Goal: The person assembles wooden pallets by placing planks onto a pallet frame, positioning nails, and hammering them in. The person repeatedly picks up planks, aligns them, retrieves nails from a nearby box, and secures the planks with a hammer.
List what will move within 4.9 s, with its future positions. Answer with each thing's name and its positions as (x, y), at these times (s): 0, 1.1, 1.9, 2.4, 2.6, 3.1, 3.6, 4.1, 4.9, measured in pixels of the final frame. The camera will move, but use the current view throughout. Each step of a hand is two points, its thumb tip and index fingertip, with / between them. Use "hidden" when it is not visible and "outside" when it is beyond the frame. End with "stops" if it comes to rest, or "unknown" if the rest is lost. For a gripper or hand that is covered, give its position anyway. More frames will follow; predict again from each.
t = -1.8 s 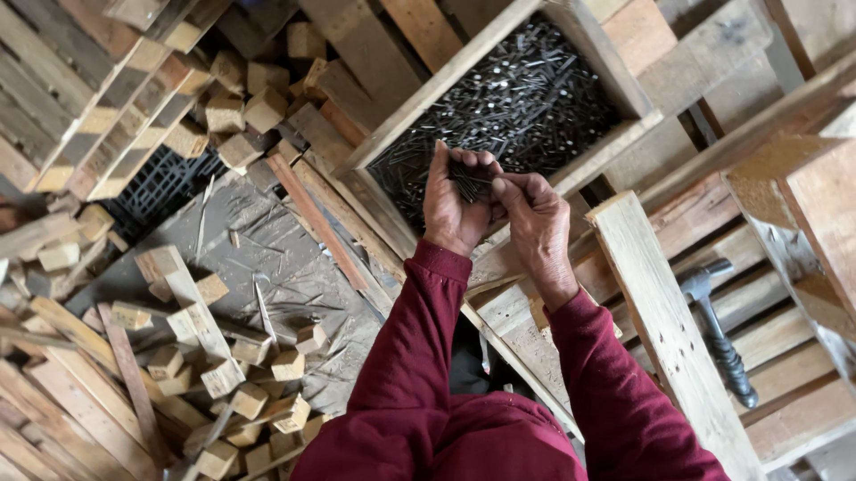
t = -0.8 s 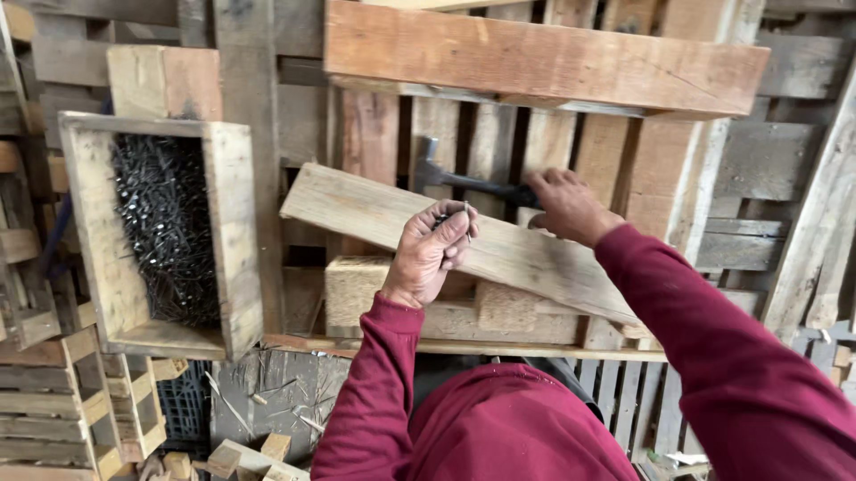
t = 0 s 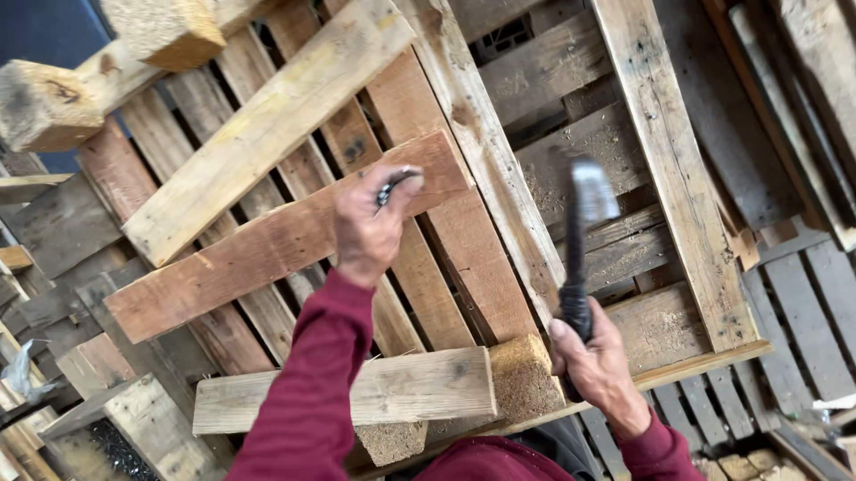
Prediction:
claw hammer with black handle: (576, 267) (694, 234) (646, 171) (542, 185) (625, 200) (539, 222) (494, 217) (481, 231) (641, 129)
handful of dark nails: (391, 187) (424, 152) (363, 121) (365, 130) (365, 124) (413, 145) (422, 144) (334, 138) (304, 129)
left hand: (417, 179)/(414, 172) (431, 135)/(433, 108) (369, 113)/(363, 90) (377, 111)/(378, 114) (386, 115)/(385, 124) (430, 138)/(424, 135) (437, 136)/(435, 132) (340, 128)/(339, 117) (298, 98)/(306, 106)
right hand: (550, 325)/(554, 318) (569, 333)/(554, 303) (636, 279)/(608, 284) (559, 267)/(564, 275) (554, 273)/(556, 260) (522, 285)/(531, 279) (516, 265)/(522, 269) (521, 247)/(527, 260) (545, 235)/(547, 230)

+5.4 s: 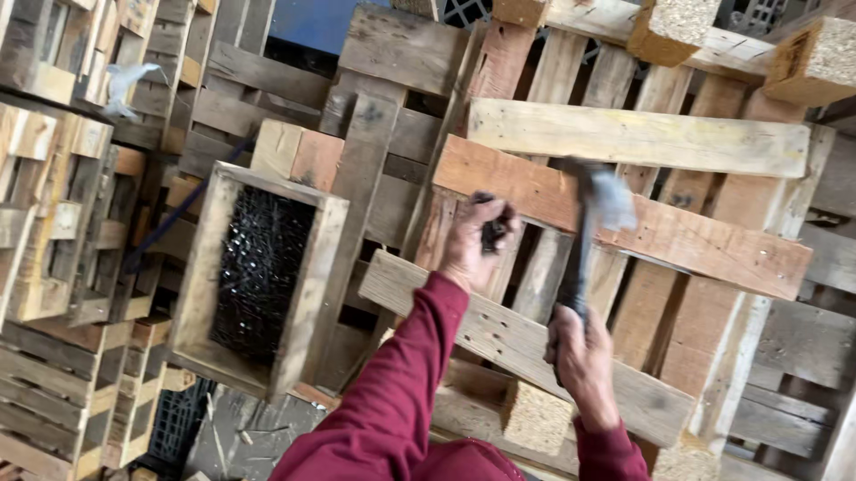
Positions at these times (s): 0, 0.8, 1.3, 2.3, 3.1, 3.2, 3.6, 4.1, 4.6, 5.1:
claw hammer with black handle: (579, 261) (583, 243) (623, 215) (550, 240) (770, 255) (635, 234) (593, 272) (549, 270) (512, 252) (510, 247)
handful of dark nails: (492, 230) (479, 173) (439, 144) (432, 153) (434, 143) (434, 143) (411, 178) (454, 181) (456, 191) (422, 204)
left hand: (499, 199)/(494, 202) (494, 171)/(489, 166) (468, 140)/(464, 144) (439, 140)/(439, 147) (436, 137)/(435, 126) (437, 142)/(434, 128) (411, 156)/(415, 158) (466, 178)/(463, 173) (470, 183)/(467, 176) (424, 181)/(428, 185)
right hand: (569, 313)/(563, 316) (561, 304)/(551, 307) (589, 268)/(577, 275) (576, 284)/(567, 298) (727, 265)/(691, 240) (584, 261)/(573, 259) (535, 299)/(547, 290) (529, 306)/(529, 314) (525, 298)/(520, 307) (526, 260)/(519, 286)

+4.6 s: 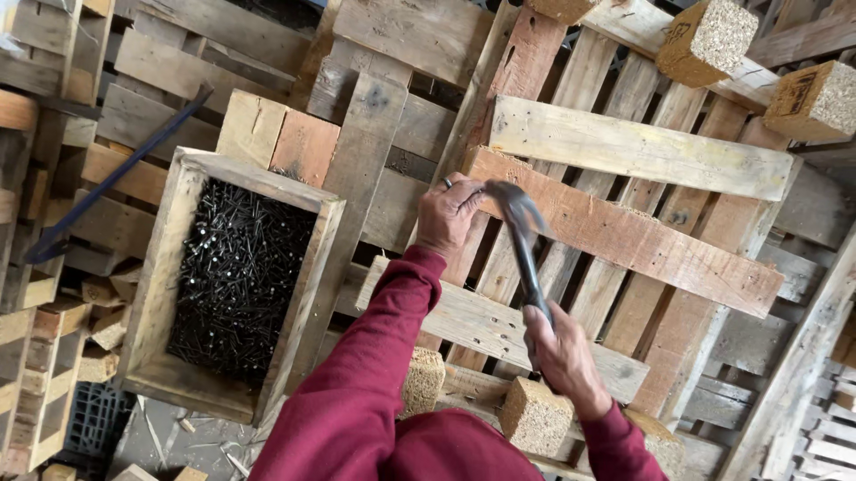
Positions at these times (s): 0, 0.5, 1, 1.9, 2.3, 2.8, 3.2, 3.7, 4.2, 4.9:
claw hammer with black handle: (527, 267) (537, 271) (555, 274) (614, 327) (693, 371) (645, 329) (739, 346) (648, 330) (643, 331) (670, 346)
handful of dark nails: (469, 196) (426, 205) (421, 206) (491, 239) (622, 230) (625, 243) (607, 183) (609, 184) (612, 181) (591, 247)
left hand: (485, 189)/(483, 182) (432, 180)/(433, 183) (424, 179)/(424, 181) (514, 239)/(517, 243) (644, 240)/(635, 239) (645, 250)/(641, 242) (629, 178)/(622, 184) (621, 185)/(620, 185) (631, 177)/(618, 187) (606, 254)/(608, 246)
right hand: (542, 317)/(532, 323) (559, 290)/(544, 311) (591, 321)/(578, 332) (608, 354)/(588, 361) (646, 390)/(632, 383) (634, 371)/(618, 374) (686, 379)/(658, 388) (648, 361)/(637, 375) (630, 349)/(618, 364) (637, 398)/(613, 385)

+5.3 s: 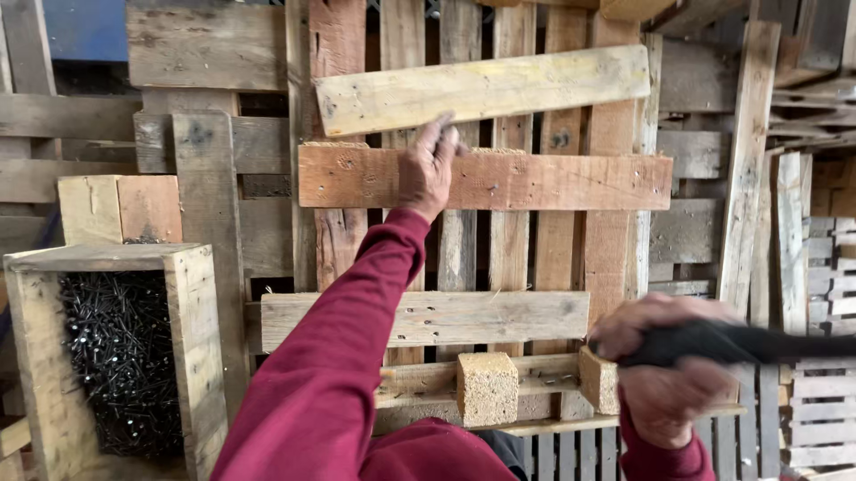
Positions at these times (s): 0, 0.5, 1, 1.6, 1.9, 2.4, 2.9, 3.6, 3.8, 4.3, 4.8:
claw hammer with black handle: (782, 347) (826, 361) (851, 276) (537, 263) (570, 255) (581, 266) stops
weathered grey plank: (425, 319) (425, 319) (425, 319) (425, 319) (425, 319) (430, 337) (467, 399) (478, 402) (477, 398) (475, 392) (478, 413)
handful of dark nails: (441, 134) (425, 122) (429, 126) (406, 118) hidden hidden hidden hidden hidden hidden hidden
left hand: (454, 129)/(457, 110) (433, 112)/(435, 114) (438, 115)/(441, 111) (415, 88)/(426, 113) (437, 246)/(435, 241) (404, 333)/(381, 316) (457, 442)/(457, 382) (422, 424)/(402, 351) (411, 420)/(393, 351) (413, 421)/(399, 346) (444, 430)/(432, 392)
right hand: (683, 358)/(634, 321) (845, 430)/(757, 331) outside/(820, 323) (539, 289)/(535, 306) (601, 299)/(619, 288) (575, 298)/(565, 302) (631, 404)/(638, 389) (641, 384)/(632, 373) (630, 390)/(627, 374) (631, 391)/(627, 376) (628, 403)/(624, 392)

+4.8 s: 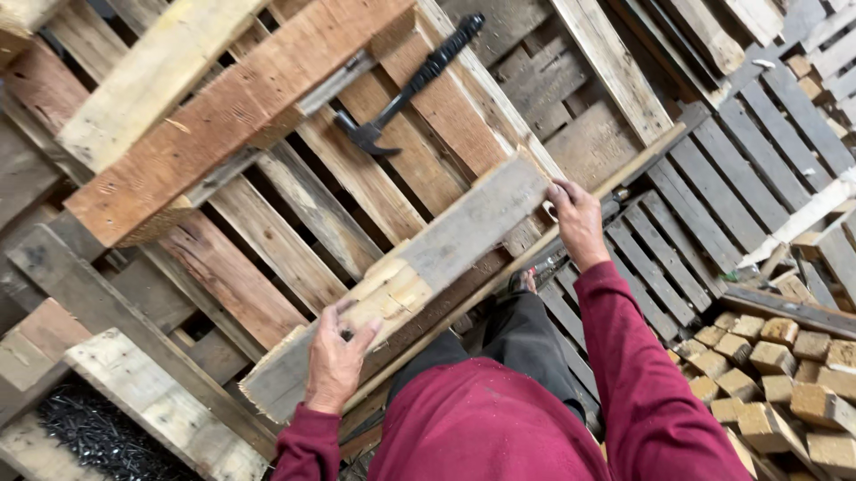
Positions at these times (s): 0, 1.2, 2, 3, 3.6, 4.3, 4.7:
claw hammer with black handle: (408, 91) (404, 89) (602, 296) (575, 265) (800, 263) outside (742, 261)
handful of dark nails: hidden (442, 221) (513, 190) (510, 198) (483, 166) (461, 165) (469, 157)
left hand: (381, 319)/(349, 296) (435, 203)/(435, 202) (534, 189)/(530, 183) (525, 195)/(528, 185) (493, 158)/(491, 143) (468, 157)/(470, 153) (473, 156)/(475, 150)
right hand: (547, 181)/(546, 175) (425, 92)/(428, 73) (577, 320)/(577, 324) (577, 296)/(573, 307) (770, 284)/(731, 302) (743, 298)/(733, 282) outside

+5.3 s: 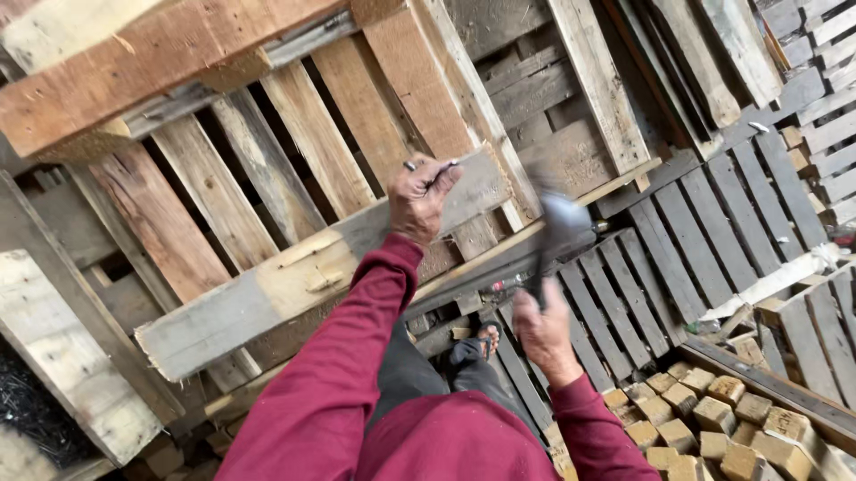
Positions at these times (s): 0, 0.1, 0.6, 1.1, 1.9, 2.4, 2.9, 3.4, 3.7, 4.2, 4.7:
claw hammer with black handle: (546, 247) (519, 251) (621, 175) (741, 210) (515, 213) (515, 232) (481, 212) (356, 281) (330, 266) (302, 256) (299, 245)
handful of dark nails: (440, 174) (443, 173) (447, 178) (395, 155) (394, 147) (401, 153) (366, 204) (269, 351) (210, 349) (149, 350) (156, 312)
left hand: (457, 167)/(452, 164) (461, 170)/(456, 161) (451, 166)/(455, 153) (397, 139)/(406, 133) (394, 131)/(408, 136) (401, 140)/(407, 141) (327, 185)/(341, 175) (237, 338)/(238, 331) (178, 337)/(186, 329) (123, 348)/(136, 337) (139, 296)/(134, 292)
right hand: (525, 289)/(522, 292) (513, 295)/(511, 306) (620, 271)/(585, 266) (674, 241)/(663, 235) (534, 219)/(532, 244) (541, 258)/(538, 277) (481, 257)/(482, 271) (373, 307)/(389, 308) (351, 303)/(372, 301) (325, 283)/(350, 278) (323, 264)/(353, 256)

